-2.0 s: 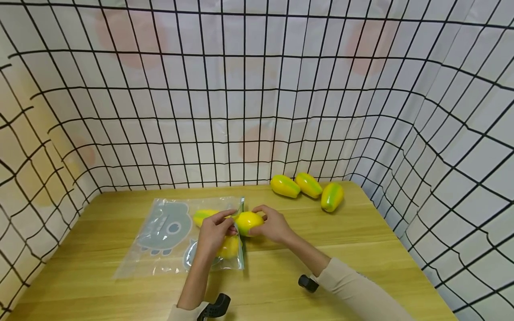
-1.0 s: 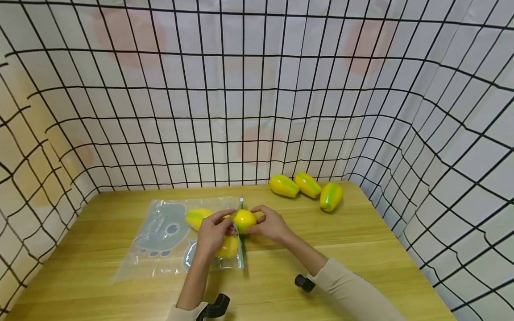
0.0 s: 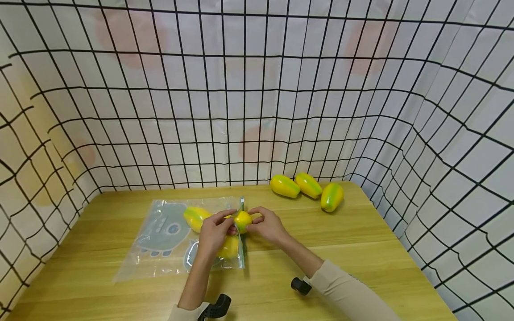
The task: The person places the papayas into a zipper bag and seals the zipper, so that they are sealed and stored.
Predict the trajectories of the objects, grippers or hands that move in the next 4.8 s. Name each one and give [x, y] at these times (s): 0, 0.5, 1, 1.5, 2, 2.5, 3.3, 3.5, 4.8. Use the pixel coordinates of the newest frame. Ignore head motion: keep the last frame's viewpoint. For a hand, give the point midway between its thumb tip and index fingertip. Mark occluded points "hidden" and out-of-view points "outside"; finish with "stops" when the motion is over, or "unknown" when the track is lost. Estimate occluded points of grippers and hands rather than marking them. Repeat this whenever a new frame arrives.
yellow-green papaya: [237, 221] [232, 222] [229, 222] [226, 221] stops
right hand: [250, 219] [247, 220] [245, 223] [244, 223] [255, 217] [275, 195] [290, 178] [288, 177] [283, 181]

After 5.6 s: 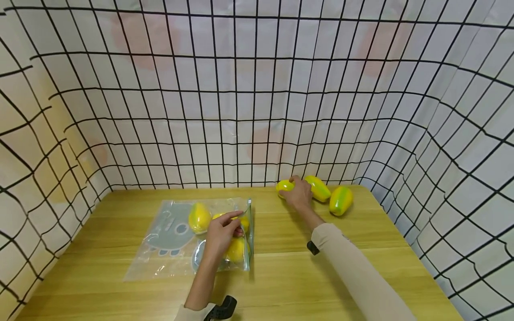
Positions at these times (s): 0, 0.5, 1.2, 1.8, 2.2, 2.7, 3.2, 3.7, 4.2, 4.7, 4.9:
yellow-green papaya: [288, 189] [286, 191] [286, 194] [288, 196] [289, 196] [291, 196] [290, 196] [286, 198] [283, 200] [272, 208] [265, 214]
right hand: [289, 185] [286, 185] [286, 190] [288, 191] [288, 192] [290, 192] [289, 191] [285, 192] [281, 192] [272, 195] [270, 198]

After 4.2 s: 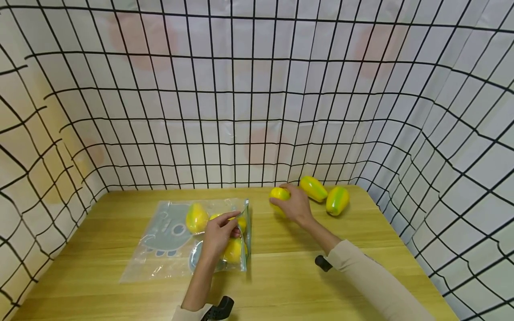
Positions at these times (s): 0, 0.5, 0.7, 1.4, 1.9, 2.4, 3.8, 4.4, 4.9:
yellow-green papaya: [228, 222] [228, 222] [228, 222] [225, 219] [223, 217] [221, 216] [209, 212] [203, 213] [199, 213]
yellow-green papaya: [280, 200] [269, 208] [263, 214] [255, 222] [252, 225] [252, 227] [246, 227] [240, 225] [236, 224]
right hand: [278, 192] [270, 195] [268, 198] [259, 205] [258, 210] [259, 216] [255, 224] [251, 223] [248, 221]

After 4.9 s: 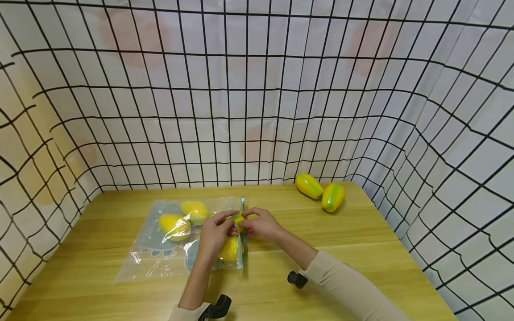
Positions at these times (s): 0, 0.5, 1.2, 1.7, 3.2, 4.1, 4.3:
right hand: [244, 219] [244, 218] [268, 206] [284, 199] [339, 184] stops

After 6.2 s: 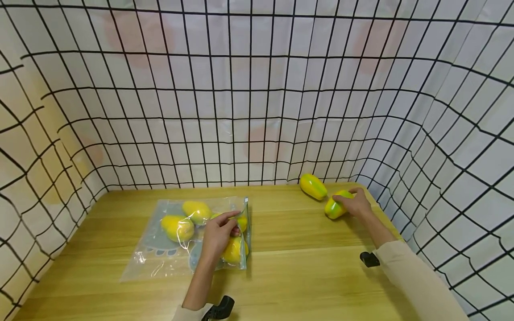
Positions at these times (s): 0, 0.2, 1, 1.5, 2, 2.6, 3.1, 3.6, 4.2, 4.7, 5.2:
yellow-green papaya: [338, 204] [338, 205] [322, 204] [309, 206] [293, 212] [274, 234] [268, 238] [265, 239] [261, 239] [256, 239] [251, 241]
right hand: [346, 193] [345, 191] [324, 191] [311, 196] [297, 203] [282, 227] [277, 230] [276, 232] [270, 232] [265, 233] [260, 236]

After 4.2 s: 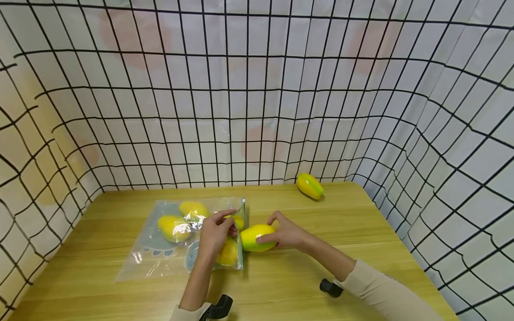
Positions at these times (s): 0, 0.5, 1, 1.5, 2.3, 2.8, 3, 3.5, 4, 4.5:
yellow-green papaya: [259, 238] [253, 238] [248, 241] [245, 241] [234, 242] [229, 244] [226, 245] [218, 246] [211, 244] [210, 244]
right hand: [267, 232] [262, 233] [257, 235] [257, 238] [249, 237] [247, 234] [245, 236] [243, 237] [239, 240] [246, 232]

